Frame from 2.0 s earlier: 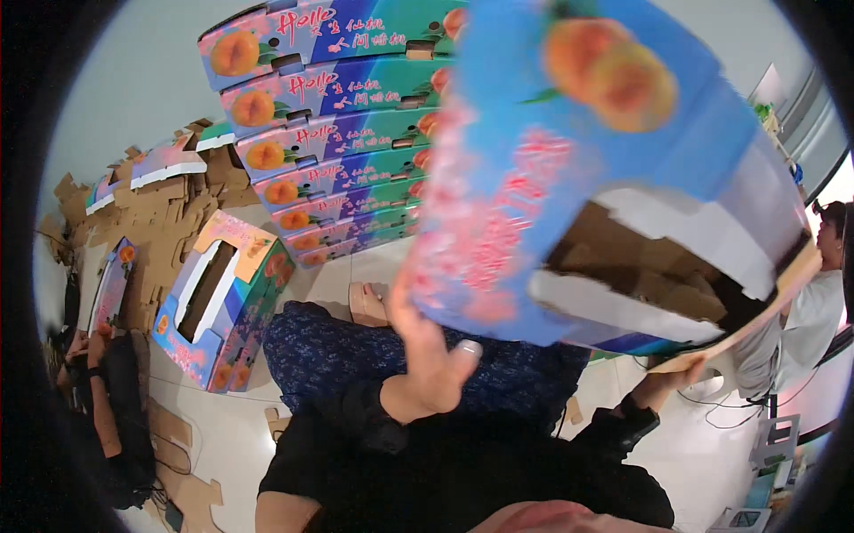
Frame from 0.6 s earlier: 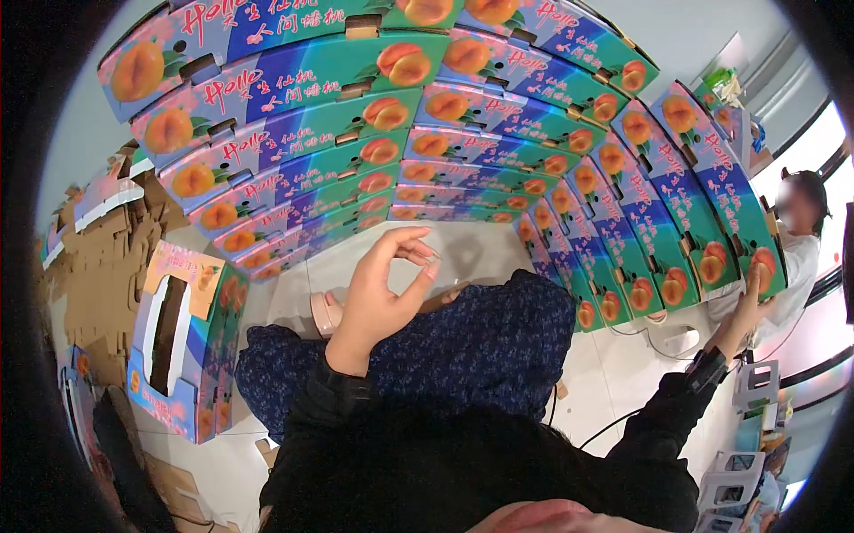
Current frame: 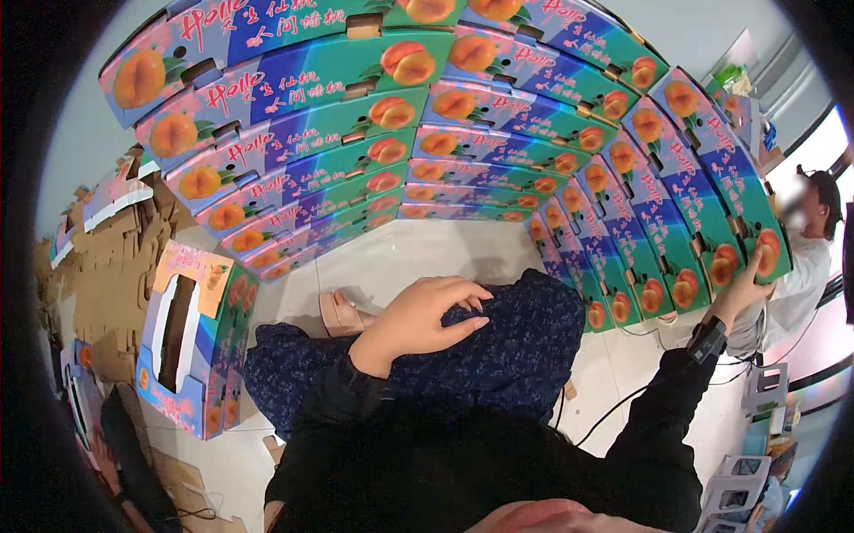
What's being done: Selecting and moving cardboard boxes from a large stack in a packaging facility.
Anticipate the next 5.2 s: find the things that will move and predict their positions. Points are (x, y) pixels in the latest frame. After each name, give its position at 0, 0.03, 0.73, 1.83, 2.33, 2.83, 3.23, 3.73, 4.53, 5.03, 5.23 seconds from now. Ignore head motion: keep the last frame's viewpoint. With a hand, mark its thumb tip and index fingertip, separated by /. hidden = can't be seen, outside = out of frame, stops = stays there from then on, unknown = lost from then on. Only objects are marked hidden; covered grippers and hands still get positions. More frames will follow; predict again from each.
colorful peach-print cardboard box: (727, 173) (727, 173) (679, 193) stops
colorful peach-print cardboard box: (80, 393) (80, 393) (80, 393) (80, 393) (80, 393) (80, 393) (80, 393) (80, 393) (80, 393) (80, 393) (188, 344)
left hand: (482, 322)/(486, 297) (481, 324)/(486, 299) (434, 288)/(431, 270) (348, 298)/(343, 290) (341, 298)/(347, 292) (337, 295)/(345, 283) (339, 304)/(337, 289) (342, 305)/(339, 295) (341, 302)/(343, 291) (321, 279)/(320, 259) (221, 314)/(193, 300)
right hand: (759, 247)/(771, 254) (759, 247)/(771, 256) (557, 242)/(594, 202) (403, 342)/(401, 332) (401, 342)/(400, 332) (400, 344)/(399, 333) (400, 344)/(399, 334) (400, 344)/(400, 333) (402, 342)/(401, 332) (406, 337)/(406, 323) (404, 338)/(404, 324)

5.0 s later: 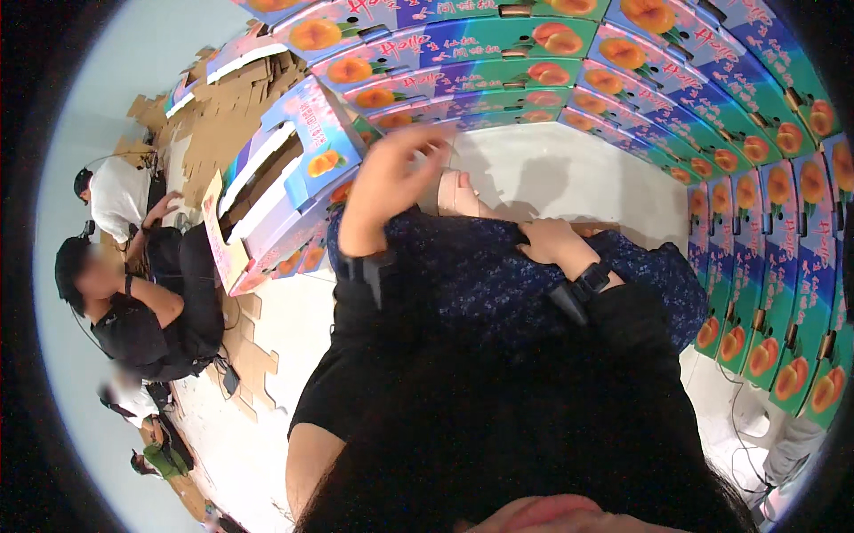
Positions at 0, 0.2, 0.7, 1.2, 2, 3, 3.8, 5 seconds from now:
colorful peach-print cardboard box: (283, 184) (280, 189) (287, 180) (259, 229) (288, 320) (319, 297) (347, 174) (578, 165)
left hand: (441, 155)/(447, 133) (320, 166)/(294, 148) (317, 162)/(287, 176) (337, 219)/(312, 210) (382, 258)/(368, 234) (461, 298)/(468, 257) (433, 286)/(435, 274) (453, 274)/(453, 200)
right hand: (520, 248)/(526, 233) (518, 248)/(524, 233) (521, 244)/(527, 230) (522, 240)/(527, 227) (371, 342)/(280, 301) (472, 342)/(401, 307) (526, 293)/(569, 197) (674, 290)/(690, 199)

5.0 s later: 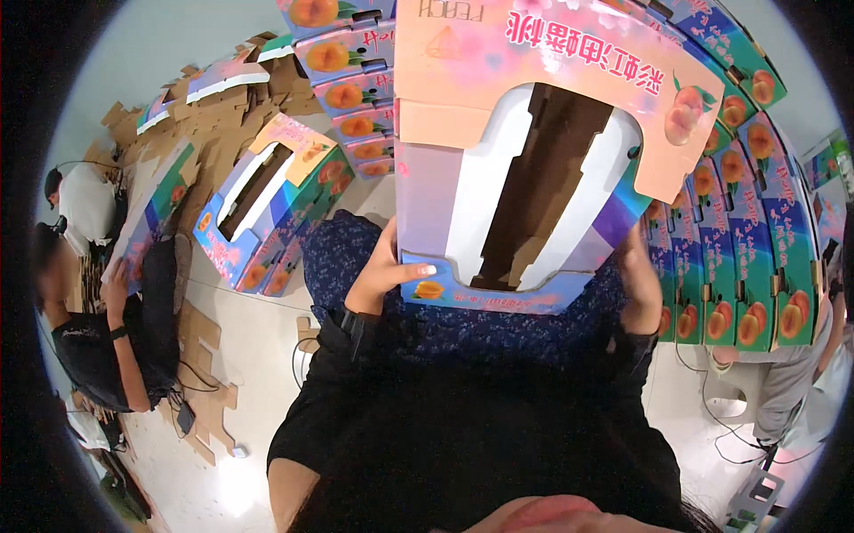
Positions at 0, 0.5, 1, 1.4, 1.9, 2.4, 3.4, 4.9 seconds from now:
colorful peach-print cardboard box: (534, 167) (529, 174) (526, 172) (525, 173) (529, 175) (535, 181) (643, 215) (578, 189)
right hand: (622, 254)/(625, 195) (652, 162)/(624, 137) (635, 163)/(619, 139) (657, 171)/(614, 148) (649, 155)/(625, 131) (631, 163)/(626, 139) (724, 254)/(718, 219) (724, 273)/(710, 233)

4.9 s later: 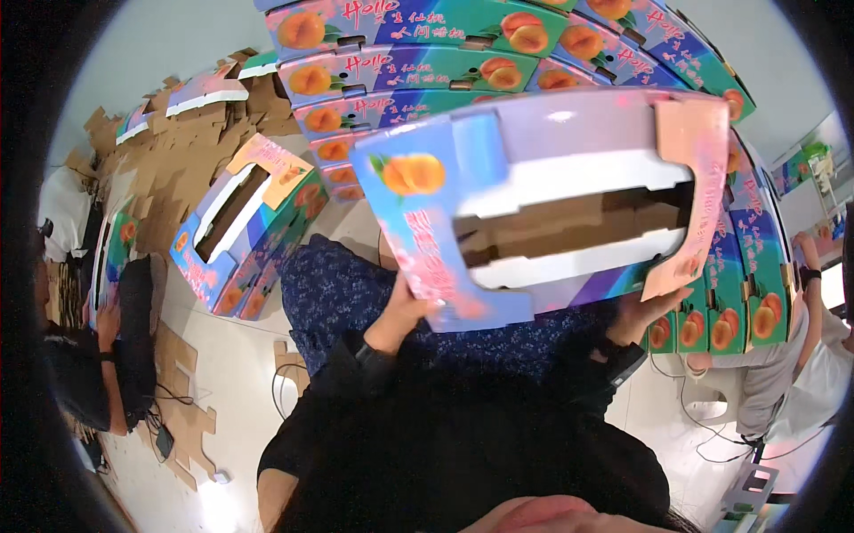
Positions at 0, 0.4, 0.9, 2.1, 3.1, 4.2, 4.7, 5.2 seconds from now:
colorful peach-print cardboard box: (547, 213) (536, 239) (593, 181) (789, 235) (752, 231) stops
colorful peach-print cardboard box: (243, 220) (243, 220) (243, 220) (243, 220) (243, 220) (236, 231) (241, 245) (275, 264)
left hand: (440, 301)/(430, 250) (376, 261)/(401, 250) (362, 239)/(409, 232) (396, 246)/(416, 248) (316, 246)/(311, 236) (276, 236)/(236, 213) (294, 310)/(243, 285) (315, 321)/(300, 315)
right hand: (692, 284)/(678, 247) (678, 325)/(659, 310) (711, 330)/(721, 315) (829, 338)/(820, 315) (587, 210)/(586, 192) (512, 251)/(517, 240) (425, 262)/(423, 187) (395, 336)/(394, 257)

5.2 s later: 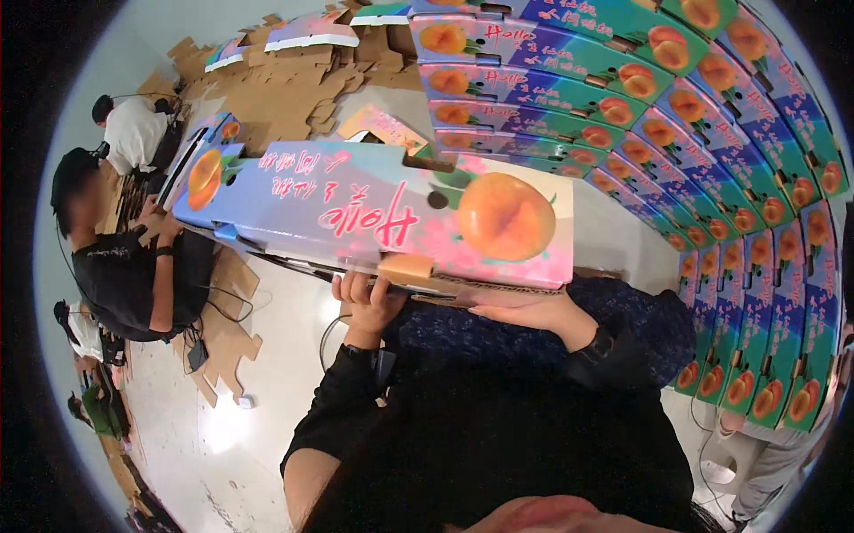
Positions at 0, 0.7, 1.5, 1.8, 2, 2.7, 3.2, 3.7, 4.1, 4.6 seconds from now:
colorful peach-print cardboard box: (374, 213) (424, 197) (571, 191) (544, 162) (485, 158) (321, 171) (331, 161) (337, 156) stops
colorful peach-print cardboard box: (200, 149) (200, 149) (200, 149) (200, 149) (200, 149) (200, 149) (200, 149) (200, 149) (200, 149) (319, 158)
left hand: (399, 279)/(388, 271) (409, 271)/(417, 234) (525, 300)/(536, 277) (347, 258)/(281, 243) (331, 213)/(341, 188) (295, 261)/(317, 234) (312, 201)/(330, 195) (323, 210)/(335, 204) (517, 231)/(521, 236) (389, 105)/(356, 98)
right hand: (481, 315)/(499, 236) (497, 302)/(511, 234) (608, 331)/(616, 299) (609, 315)/(611, 279) (588, 300)/(586, 262) (458, 250)/(466, 188) (522, 296)/(523, 268) (518, 299)/(516, 287) stops

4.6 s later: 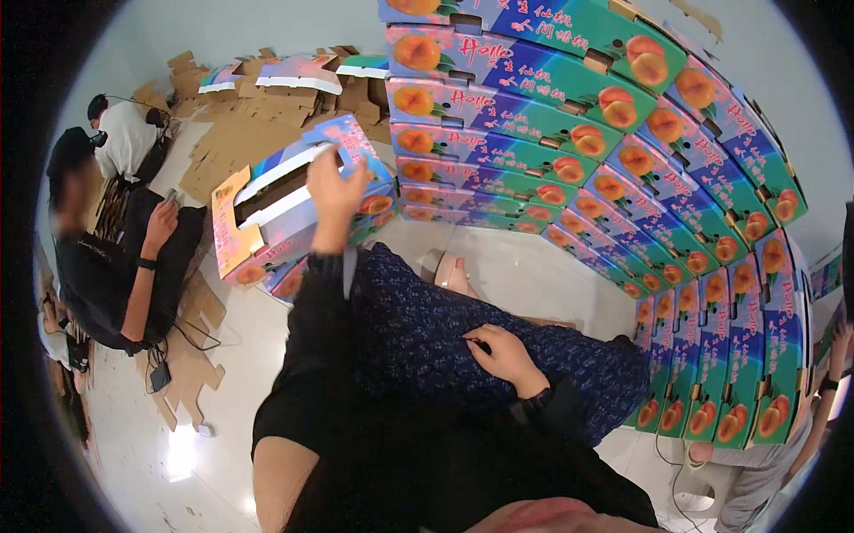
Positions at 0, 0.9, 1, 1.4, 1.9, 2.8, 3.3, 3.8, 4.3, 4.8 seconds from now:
colorful peach-print cardboard box: (300, 200) (287, 250) (288, 265) (273, 287) (338, 283) (202, 234) (232, 181) (305, 183) stops
left hand: (365, 157)/(337, 147) (371, 290)/(359, 257) (384, 307)/(378, 253) (401, 344)/(395, 285) (402, 360)/(396, 323) (220, 318)/(212, 292) (227, 207)/(217, 214) (294, 193)/(281, 206) (296, 191)/(281, 205) (302, 190)/(284, 205)
right hand: (472, 346)/(470, 338) (428, 295)/(432, 259) (382, 319)/(370, 262) (358, 351)/(322, 253) (470, 377)/(499, 300) (316, 358)/(312, 295) (374, 376)/(358, 347) (376, 374)/(360, 354) (379, 372)/(371, 367) (378, 373)/(371, 367)

